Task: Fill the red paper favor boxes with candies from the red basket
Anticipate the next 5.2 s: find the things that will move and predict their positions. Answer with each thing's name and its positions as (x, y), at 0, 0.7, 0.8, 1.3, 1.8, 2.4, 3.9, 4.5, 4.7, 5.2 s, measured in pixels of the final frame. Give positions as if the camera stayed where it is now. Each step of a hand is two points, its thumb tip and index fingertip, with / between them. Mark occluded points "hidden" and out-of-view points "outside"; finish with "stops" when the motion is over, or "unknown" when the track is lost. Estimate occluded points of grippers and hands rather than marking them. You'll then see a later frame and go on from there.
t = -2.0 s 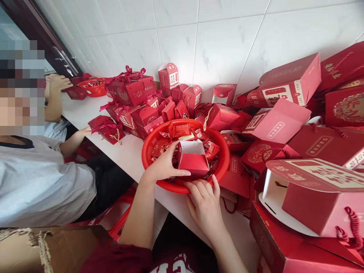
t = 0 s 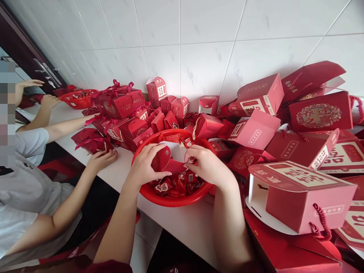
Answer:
small dark red favor box with gold emblem: (172, 158) (177, 157) (177, 158) (175, 160) (176, 161) (173, 164) (182, 172) (183, 179) stops
left hand: (172, 172)/(166, 146) (183, 171)/(178, 147) (183, 173)/(179, 147) (179, 172)/(177, 152) (166, 160)/(169, 144) (169, 157)/(173, 155) (171, 163)/(170, 153) (163, 174)/(171, 164) (163, 175)/(171, 166) (172, 170)/(170, 168)
right hand: (188, 163)/(187, 166) (185, 162)/(182, 162) (185, 160)/(182, 158) (186, 161)/(178, 151) (187, 154)/(188, 164) (175, 176)/(179, 162) (186, 145)/(182, 145) (204, 165)/(202, 158) (206, 168)/(205, 162) (199, 170)/(193, 162)

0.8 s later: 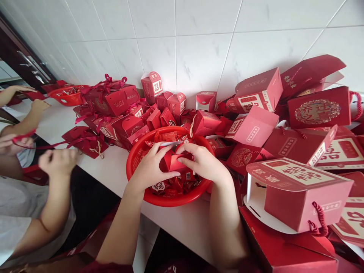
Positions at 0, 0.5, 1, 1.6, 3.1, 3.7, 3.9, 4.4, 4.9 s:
small dark red favor box with gold emblem: (173, 157) (172, 159) (172, 161) (170, 163) (178, 172) (179, 179) (180, 179) (178, 180) (174, 170)
left hand: (180, 172)/(175, 146) (175, 171)/(173, 151) (162, 160)/(165, 143) (166, 156)/(169, 154) (167, 163)/(166, 152) (159, 175)/(167, 163) (159, 175)/(167, 165) (168, 170)/(166, 168) (162, 154)/(161, 164)
right hand: (182, 159)/(178, 158) (182, 161)/(174, 150) (183, 153)/(184, 163) (171, 176)/(175, 162) (183, 144)/(179, 144) (201, 164)/(199, 157) (203, 167)/(202, 161) (196, 169)/(190, 161) (175, 186)/(175, 174)

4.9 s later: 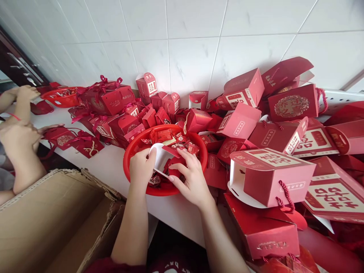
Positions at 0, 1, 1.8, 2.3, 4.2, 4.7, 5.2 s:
small dark red favor box with gold emblem: (168, 163) (177, 168) (175, 166) (173, 163) (160, 83) (161, 76) (159, 83)
right hand: (168, 176)/(169, 166) (174, 170)/(178, 157) (178, 172)/(184, 155) (185, 169)/(183, 160) unknown

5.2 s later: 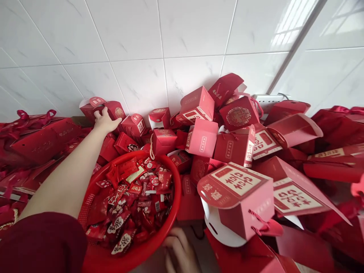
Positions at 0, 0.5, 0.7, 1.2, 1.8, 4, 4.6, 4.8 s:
pink double-happiness box with rope handle: (238, 199) (238, 199) (238, 199) (237, 191) (230, 187) hidden (236, 241) (236, 241)
red favor box with gold lettering and cord: (245, 254) (245, 254) (245, 254) (245, 254) (255, 267) hidden (222, 196) (222, 196)
pink favor box with white-lined slotted flaps: hidden hidden hidden hidden hidden outside (125, 212) (81, 187)
left hand: (123, 119)/(105, 109) (187, 184)/(187, 170) (220, 227)/(217, 220) outside outside unknown
right hand: (167, 255)/(160, 247) outside outside outside (280, 200)/(243, 165) outside/(272, 251) (183, 239)/(176, 221) (136, 252)/(140, 245)

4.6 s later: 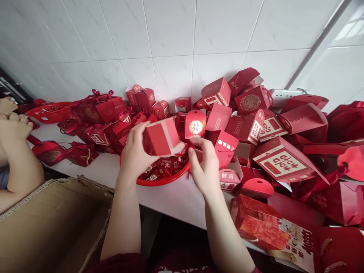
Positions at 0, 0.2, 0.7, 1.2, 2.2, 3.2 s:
pink favor box with white-lined slotted flaps: (163, 137) (137, 126) (152, 122) (154, 140) (164, 151) (147, 126)
left hand: (164, 151)/(149, 121) (147, 143)/(122, 121) (156, 139)/(141, 114) (158, 154)/(145, 127) (162, 162)/(158, 152) (152, 142)/(135, 125)
right hand: (195, 150)/(192, 143) (164, 166)/(165, 167) (167, 184)/(173, 188) (165, 156)/(162, 159) (165, 159)/(160, 154) (148, 173)/(143, 176)

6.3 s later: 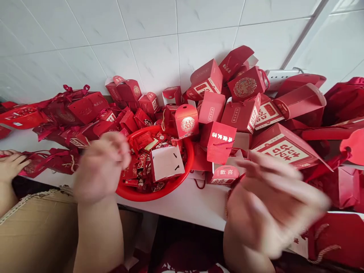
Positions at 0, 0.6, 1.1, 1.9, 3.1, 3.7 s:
pink favor box with white-lined slotted flaps: (167, 163) (147, 167) (132, 131) (145, 143) (131, 135) (123, 134)
left hand: (130, 152)/(137, 160) (133, 160)/(142, 154) (125, 141)/(126, 125) (136, 146)/(142, 136) (118, 142)/(120, 132) (111, 142)/(111, 128)
right hand: (223, 175)/(214, 164) (192, 168)/(196, 147) (164, 174)/(163, 178) (165, 179)/(163, 188) (153, 170)/(151, 175) (140, 191)/(147, 195)

